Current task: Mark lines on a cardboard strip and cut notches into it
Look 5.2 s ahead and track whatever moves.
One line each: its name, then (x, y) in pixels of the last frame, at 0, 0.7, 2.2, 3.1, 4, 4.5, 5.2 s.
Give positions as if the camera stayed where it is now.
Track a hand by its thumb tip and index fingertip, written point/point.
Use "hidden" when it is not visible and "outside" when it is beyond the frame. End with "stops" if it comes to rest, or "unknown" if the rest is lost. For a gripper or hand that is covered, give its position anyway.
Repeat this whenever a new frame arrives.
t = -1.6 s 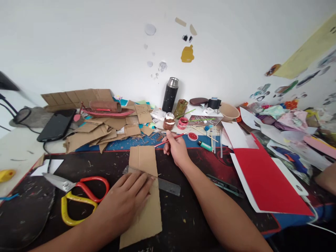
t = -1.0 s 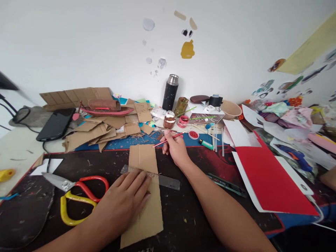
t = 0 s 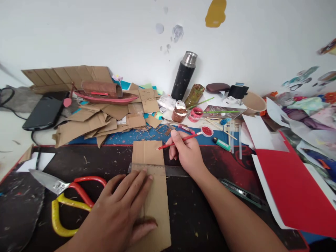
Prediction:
red pencil: (180, 141) (178, 142) (174, 145) stops
clear plastic ruler: (160, 170) (161, 164) stops
left hand: (157, 219)/(153, 180) (158, 211)/(158, 170) (158, 209)/(155, 167) (153, 207)/(152, 174) (153, 210)/(153, 173) (154, 207)/(154, 171) (154, 207)/(154, 170)
right hand: (171, 127)/(167, 145) (167, 129)/(164, 148) (163, 134)/(160, 151) stops

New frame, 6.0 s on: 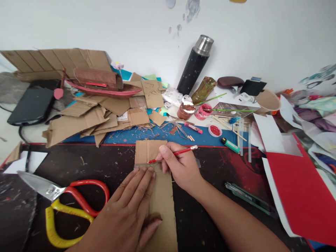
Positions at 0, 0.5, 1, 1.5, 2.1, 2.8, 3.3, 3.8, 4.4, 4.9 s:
red pencil: (173, 155) (172, 154) (172, 154) (172, 153) (172, 154) (172, 154) (172, 154) (172, 154) (185, 148) (183, 149)
right hand: (158, 145)/(157, 161) (158, 145)/(157, 161) (157, 145)/(157, 162) (159, 144)/(157, 160) (158, 145)/(157, 161) (156, 145)/(158, 162) (158, 143)/(158, 160) (156, 144)/(157, 162) (174, 135)/(168, 154) (173, 135)/(169, 155)

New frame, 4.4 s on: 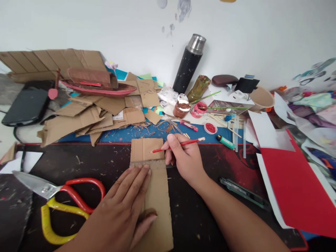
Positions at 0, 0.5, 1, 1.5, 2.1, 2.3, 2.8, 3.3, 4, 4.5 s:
red pencil: (178, 145) (177, 145) (178, 144) (177, 144) (177, 144) (177, 144) (177, 144) (178, 143) (178, 144) (188, 140)
right hand: (167, 132)/(163, 151) (166, 132)/(164, 153) (166, 129)/(166, 152) (167, 130)/(165, 152) (167, 130)/(165, 151) (167, 129)/(165, 152) (167, 130)/(164, 152) (167, 128)/(166, 151) (168, 129)/(167, 151) (183, 122)/(175, 144)

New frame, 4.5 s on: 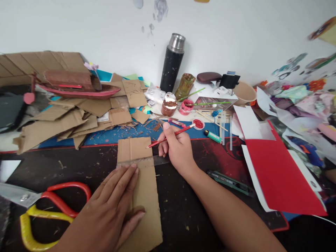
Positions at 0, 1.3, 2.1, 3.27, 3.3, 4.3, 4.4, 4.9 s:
red pencil: (171, 136) (167, 138) (171, 138) (164, 143) (164, 143) (165, 137) (166, 137) (159, 133)
clear plastic ruler: (152, 162) (150, 164) (149, 142) stops
left hand: (142, 208)/(142, 170) (142, 207)/(142, 173) (143, 178)/(139, 149) (143, 177)/(139, 148) stops
right hand: (163, 118)/(160, 141) (157, 122)/(156, 144) (159, 121)/(158, 143) (151, 133)/(149, 151) (151, 133)/(150, 151) (154, 126)/(152, 146) (154, 126)/(153, 146) (148, 121)/(145, 140)

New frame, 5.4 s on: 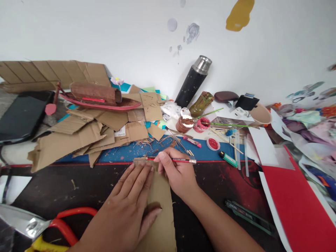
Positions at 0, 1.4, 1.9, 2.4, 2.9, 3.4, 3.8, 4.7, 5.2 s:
red pencil: (171, 160) (176, 159) (185, 157) (184, 157) (184, 157) (185, 160) (177, 160) stops
clear plastic ruler: (156, 163) (160, 163) (166, 163) (165, 163) (166, 164) (165, 164) (161, 163) stops
right hand: (158, 151)/(153, 164) (165, 148)/(159, 163) (174, 145)/(168, 160) (173, 145)/(168, 160) (173, 144)/(170, 160) (172, 148)/(166, 163) (166, 149)/(160, 163) stops

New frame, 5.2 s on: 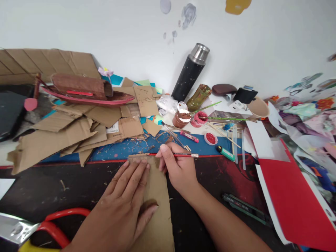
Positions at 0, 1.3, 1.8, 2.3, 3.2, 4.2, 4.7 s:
red pencil: (173, 155) (173, 155) (175, 156) (191, 161) (191, 159) (187, 157) (178, 158)
clear plastic ruler: (158, 160) (158, 161) (160, 161) (161, 172) (160, 197) (165, 194) (166, 198)
left hand: (155, 201)/(154, 165) (154, 200)/(151, 166) (154, 199)/(151, 166) (151, 205)/(155, 182) (153, 222)/(158, 198) (164, 218)/(168, 195) (167, 227)/(168, 198)
right hand: (162, 144)/(156, 159) (161, 144)/(157, 159) (166, 144)/(160, 159) (181, 148)/(171, 161) (182, 147)/(172, 159) (178, 145)/(170, 157) (167, 148)/(161, 157)

